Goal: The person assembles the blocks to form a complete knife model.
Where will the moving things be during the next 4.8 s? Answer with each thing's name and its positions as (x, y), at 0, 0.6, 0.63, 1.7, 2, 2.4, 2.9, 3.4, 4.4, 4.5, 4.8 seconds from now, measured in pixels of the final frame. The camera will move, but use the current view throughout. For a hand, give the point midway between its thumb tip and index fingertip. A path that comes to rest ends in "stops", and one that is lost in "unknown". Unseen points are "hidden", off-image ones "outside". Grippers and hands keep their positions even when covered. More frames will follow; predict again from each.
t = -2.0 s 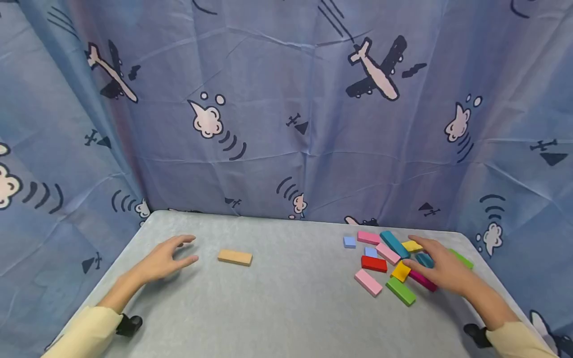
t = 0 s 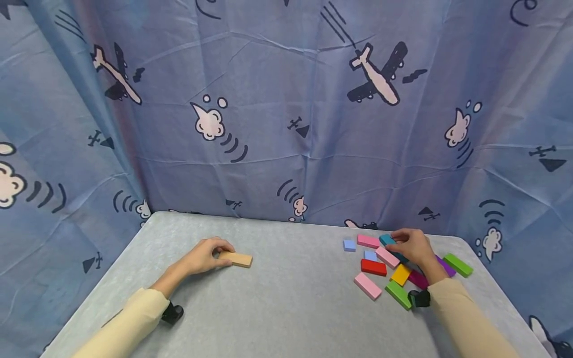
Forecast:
long cyan-blue block: (393, 247) (393, 239) (393, 239) (377, 250) (362, 252) (329, 253) (293, 258) (275, 264) (266, 263) stops
right hand: (398, 242) (399, 234) (398, 234) (380, 243) (365, 246) (332, 249) (296, 255) (277, 262) (269, 262) (270, 260) (290, 255)

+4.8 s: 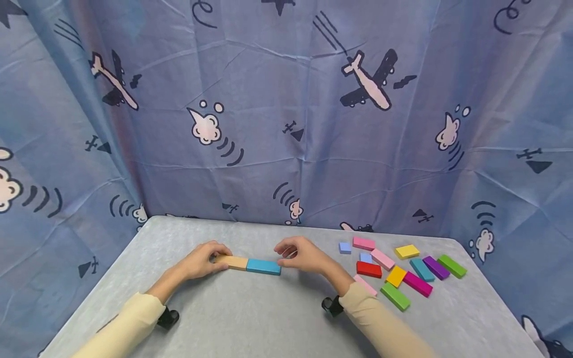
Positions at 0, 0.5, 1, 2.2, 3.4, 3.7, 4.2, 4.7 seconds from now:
light pink block: (365, 286) (365, 286) (365, 286) (363, 288) (355, 284) (347, 283) (329, 272) (309, 269)
right hand: (286, 257) (330, 263) (365, 266) (365, 285) (356, 280) (349, 278) (331, 269) (312, 267)

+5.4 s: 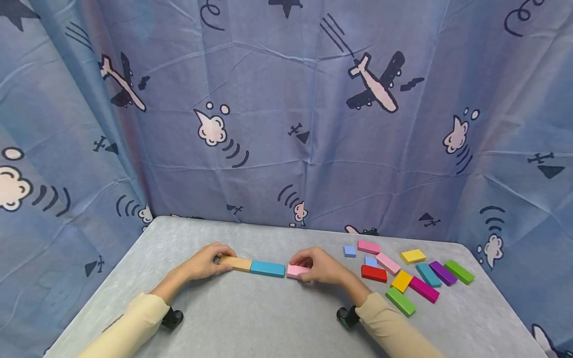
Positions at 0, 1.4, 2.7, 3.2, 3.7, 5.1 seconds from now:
red block: (374, 273) (374, 273) (374, 273) (374, 274) (374, 274) (352, 274)
right hand: (305, 270) (322, 265) (384, 269) (384, 274) (384, 275) (361, 274)

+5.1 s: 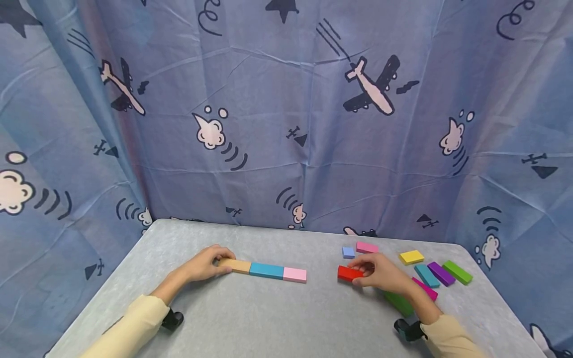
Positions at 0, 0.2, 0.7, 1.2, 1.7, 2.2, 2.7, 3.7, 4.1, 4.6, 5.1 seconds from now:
red block: (350, 274) (341, 275) (325, 277) (318, 278) stops
right hand: (359, 275) (350, 276) (333, 276) (326, 277) (326, 278) (335, 274) (374, 269) (412, 296) (415, 302) (409, 305) (410, 306)

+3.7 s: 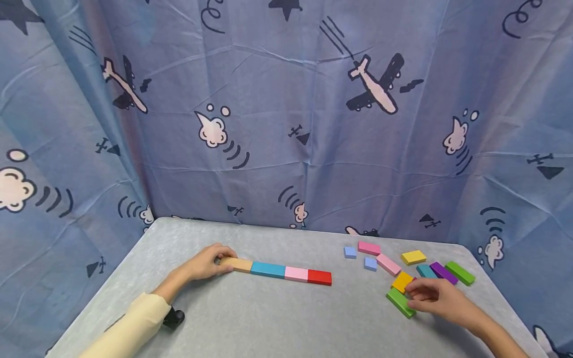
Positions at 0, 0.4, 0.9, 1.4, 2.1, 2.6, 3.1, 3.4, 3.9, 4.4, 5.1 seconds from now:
lime green block: (401, 302) (401, 302) (401, 302) (400, 303) (389, 299) (379, 293) (364, 285) (356, 283) (347, 280) stops
right hand: (415, 296) (418, 302) (412, 305) (413, 307) (402, 301) (393, 294) (377, 285) (368, 282) (359, 279) (356, 280) (366, 276)

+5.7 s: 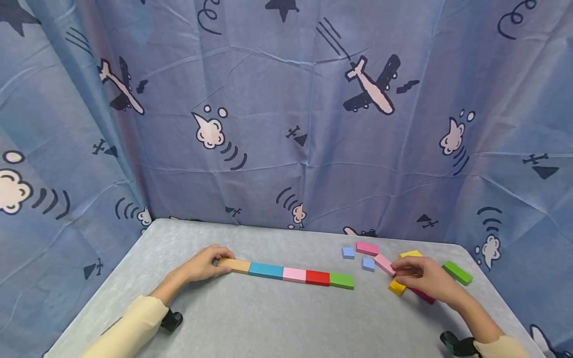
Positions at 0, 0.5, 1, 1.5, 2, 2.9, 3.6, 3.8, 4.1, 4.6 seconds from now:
magenta block: (423, 294) (423, 294) (423, 294) (421, 290) (423, 290) (399, 284) (351, 279) (341, 281) (328, 285) (310, 285)
right hand: (401, 273) (428, 279) (440, 288) (434, 292) (435, 293) (413, 286) (366, 279) (356, 281) (342, 284) (324, 285)

